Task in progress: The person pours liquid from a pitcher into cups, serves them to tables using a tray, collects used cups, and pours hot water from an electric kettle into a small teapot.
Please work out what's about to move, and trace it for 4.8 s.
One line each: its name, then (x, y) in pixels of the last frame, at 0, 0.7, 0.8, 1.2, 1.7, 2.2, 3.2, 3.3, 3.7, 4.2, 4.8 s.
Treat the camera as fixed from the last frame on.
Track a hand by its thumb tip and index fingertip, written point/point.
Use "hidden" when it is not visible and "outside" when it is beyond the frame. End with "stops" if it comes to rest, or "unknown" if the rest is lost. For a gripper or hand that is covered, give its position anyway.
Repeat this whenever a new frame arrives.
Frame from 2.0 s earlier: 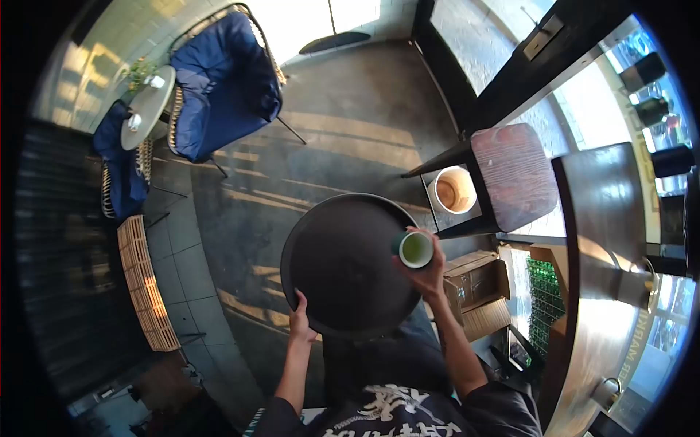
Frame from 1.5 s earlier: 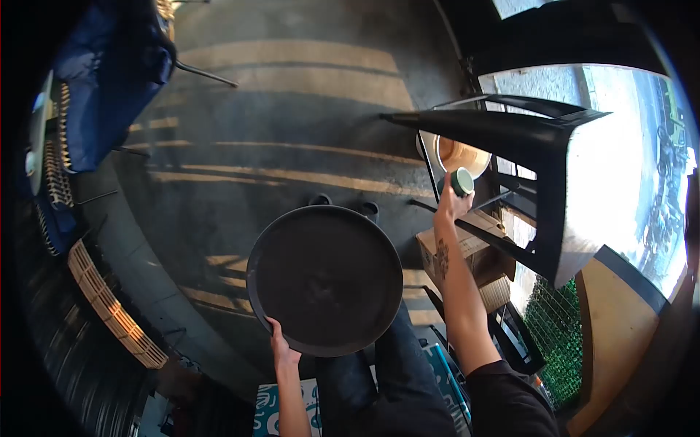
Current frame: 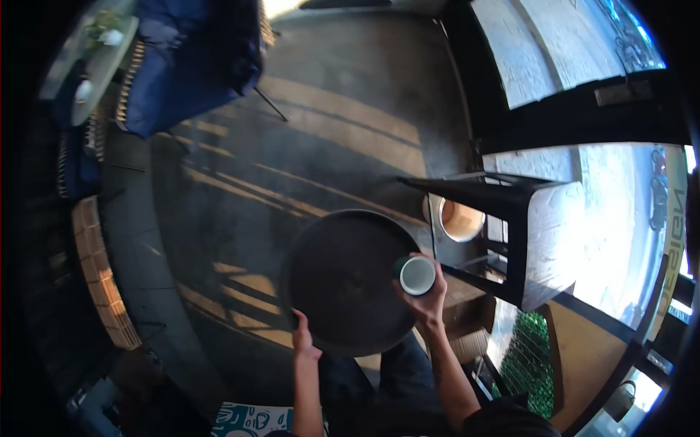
round black serving tray: (353, 282) (213, 436) outside outside outside outside outside outside outside outside outside
small teal cup with white interior: (416, 275) outside outside outside outside outside outside outside outside outside outside
left hand: (294, 309)/(305, 306) outside/(227, 424) outside/(217, 433) outside outside outside outside outside outside outside outside
right hand: (397, 283)/(416, 259) outside outside outside outside outside outside outside outside outside outside

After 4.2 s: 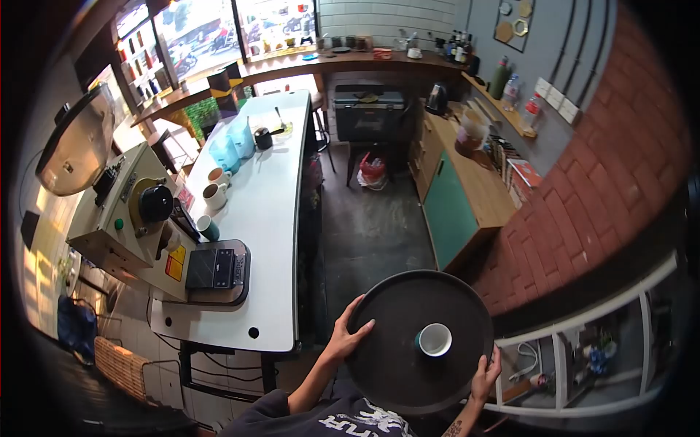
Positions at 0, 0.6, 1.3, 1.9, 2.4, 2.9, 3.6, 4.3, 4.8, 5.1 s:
round black serving tray: (419, 341) (442, 195) (474, 183) (484, 179) (479, 164) hidden hidden hidden hidden hidden
small teal cup with white interior: (433, 340) (444, 214) (470, 201) (482, 197) (465, 169) (328, 148) (249, 219) (229, 244) (223, 246) (219, 234)
left hand: (377, 323)/(366, 296) (404, 175)/(403, 176) (448, 169)/(447, 177) (460, 169)/(450, 175) (425, 150)/(421, 157) (324, 141)/(310, 137) (251, 196)/(231, 202) (233, 223)/(213, 228) (227, 223)/(207, 232) (222, 210)/(206, 218)
right hand: (483, 356)/(491, 341) (482, 224)/(484, 222) (497, 210)/(502, 209) (477, 184)/(488, 187) (456, 159)/(464, 157) (323, 142)/(320, 135) (253, 206)/(237, 206) (234, 209)/(223, 208) (230, 173)/(229, 173) (226, 174)/(229, 179)

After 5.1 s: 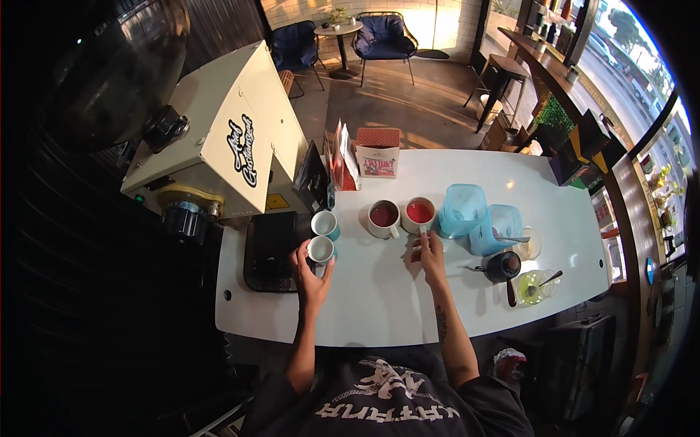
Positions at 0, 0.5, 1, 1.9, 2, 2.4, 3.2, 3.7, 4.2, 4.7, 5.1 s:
white mug with bright red drink: (419, 215) (417, 243) (430, 280) (432, 286) (432, 286) (432, 286) (432, 286) (437, 289) (445, 288) (450, 289) (451, 291)
left hand: (332, 260)/(309, 242) (379, 281)/(375, 257) (399, 242)/(395, 232) (390, 232)/(393, 239) (390, 236)/(390, 237) (410, 305)/(411, 302) (432, 312)/(433, 316) (422, 300)/(417, 308) (431, 296)/(426, 286) (459, 309)/(456, 272) (459, 309)/(457, 273)
right hand: (423, 233)/(418, 237) (423, 259)/(414, 267) (435, 300)/(425, 304) (431, 305)/(421, 309) (430, 305)/(420, 310) (433, 312)/(429, 311) (454, 342)/(449, 339) (467, 342)/(460, 340) (493, 335)/(498, 330) (503, 292)/(523, 265) (508, 290)/(525, 264)

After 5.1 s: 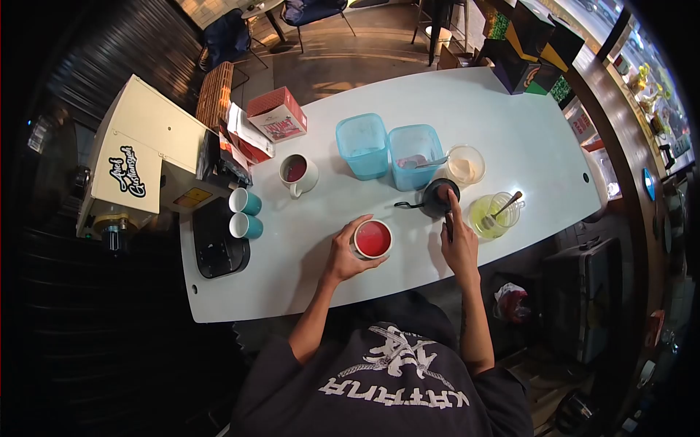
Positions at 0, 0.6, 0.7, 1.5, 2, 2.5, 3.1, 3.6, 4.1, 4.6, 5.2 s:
small black gooseneck teapot with wooden handle: (440, 199) (441, 200) (446, 203) (446, 206) (440, 211) (439, 209) (439, 209) (440, 210) (464, 243) (510, 330) (562, 379)
round black teapot lid with wooden knob: (444, 193) (445, 196) (450, 198) (450, 201) (442, 206) (441, 205) (473, 247) (464, 243) stops
left hand: (385, 259)/(371, 218) (392, 257)/(372, 216) (393, 258)/(372, 216) (390, 256)/(371, 216) (379, 254)/(360, 216) (380, 251)/(362, 212) (433, 251)/(436, 250) (441, 233)/(451, 240) (453, 271)/(456, 275) (490, 352)/(488, 358) (550, 388)/(545, 391)
right hand: (446, 226)/(456, 191) (447, 228)/(457, 191) (452, 228)/(460, 194) (453, 232)/(461, 197) (443, 239)/(453, 205) (434, 215)/(450, 205) (471, 252)/(482, 244) (461, 253)/(475, 242) (498, 313)/(514, 304) (505, 405)/(513, 402) (561, 431)/(559, 432)

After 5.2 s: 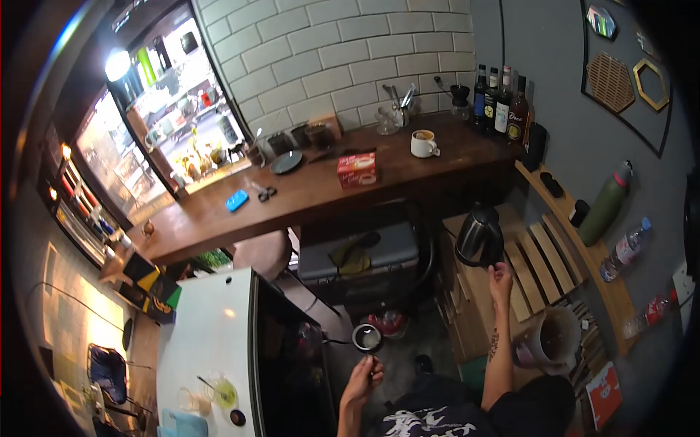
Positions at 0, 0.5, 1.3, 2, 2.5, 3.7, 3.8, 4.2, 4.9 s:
small black gooseneck teapot with wooden handle: (366, 339) (401, 293) (379, 301) (332, 283) (312, 300) (315, 303) (315, 302) (320, 300) (325, 298)
steel and black electric kettle: (479, 237) (478, 235) (475, 224) (392, 257) (345, 288) (347, 289) (350, 288) (353, 283) (363, 280)
left hand: (370, 357)/(377, 360) (390, 311)/(401, 316) (369, 317)/(383, 326) (325, 304)/(337, 312) (307, 316)/(320, 324) (308, 319)/(323, 327) (309, 318)/(323, 326) (314, 315)/(327, 322) (318, 312)/(333, 321)
right hand: (491, 266)/(496, 265) (490, 248)/(493, 247) (496, 227)/(495, 226) (433, 247)/(436, 248) (378, 272)/(379, 271) (372, 270)/(374, 268) (372, 272)/(370, 267) (372, 264)/(372, 259) (382, 265)/(384, 261)

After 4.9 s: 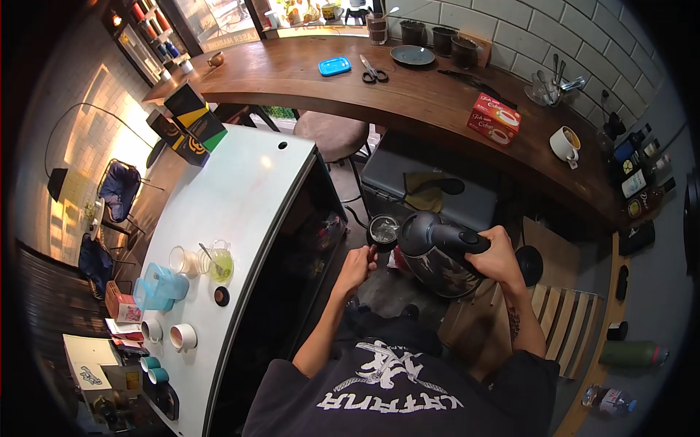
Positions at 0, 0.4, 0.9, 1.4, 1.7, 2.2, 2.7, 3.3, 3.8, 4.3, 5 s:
small black gooseneck teapot with wooden handle: (383, 232) (385, 232) (385, 233) (387, 234) (390, 234) (392, 235) (402, 232) (410, 241) (414, 241) (417, 236) (352, 227)
steel and black electric kettle: (440, 253) (440, 256) (440, 258) (441, 259) (444, 260) (444, 256) (482, 248) (548, 251) (549, 258) (546, 260) (539, 266)
left hand: (367, 244)/(376, 261) (369, 245)/(377, 260) (369, 247)/(378, 261) (370, 248)/(378, 262) (372, 248)/(380, 263) (375, 248)/(383, 262) (384, 245)/(389, 259) (389, 253)/(398, 263) (395, 253)/(403, 264) (397, 248)/(406, 260) (334, 240)/(343, 252)
right hand: (470, 253)/(472, 248) (474, 255)/(480, 251) (470, 259)/(473, 253) (475, 260)/(479, 255) (475, 263)/(475, 253) (481, 264)/(483, 264) (507, 279)/(507, 280) (548, 276)/(545, 283) (550, 277)/(549, 276) (545, 285)/(542, 286) (551, 291)/(558, 296)

